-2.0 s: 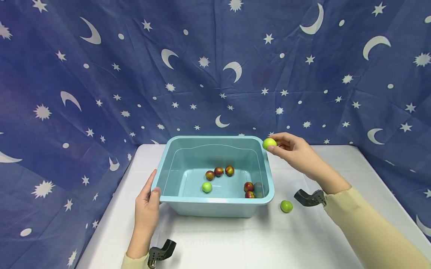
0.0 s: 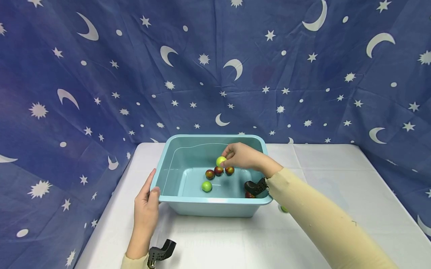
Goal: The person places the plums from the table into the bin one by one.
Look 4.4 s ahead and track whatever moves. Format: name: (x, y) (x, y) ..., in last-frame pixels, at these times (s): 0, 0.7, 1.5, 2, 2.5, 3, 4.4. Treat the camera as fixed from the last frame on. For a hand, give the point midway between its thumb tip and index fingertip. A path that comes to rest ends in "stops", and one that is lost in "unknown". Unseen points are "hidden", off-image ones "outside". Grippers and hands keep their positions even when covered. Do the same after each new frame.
green plum: (222, 161) (220, 171) hidden hidden hidden hidden hidden
right hand: (221, 163) (222, 161) (250, 146) (275, 155) (284, 178) (283, 192) (284, 203)

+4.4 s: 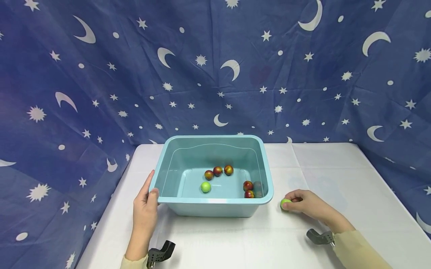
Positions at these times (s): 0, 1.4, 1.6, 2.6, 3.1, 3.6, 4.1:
green plum: (286, 204) (289, 176) (287, 171) (256, 143) (235, 143) (223, 152) (222, 160)
right hand: (282, 202) (285, 175) (283, 170) (252, 145) (231, 144) (219, 153) (221, 161)

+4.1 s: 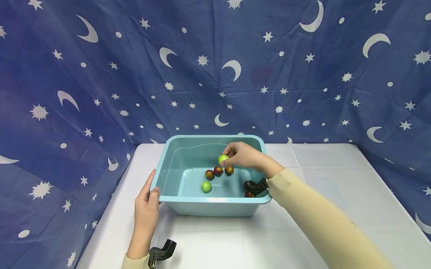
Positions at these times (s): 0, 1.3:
green plum: (224, 160) (225, 178)
right hand: (222, 161) (239, 153)

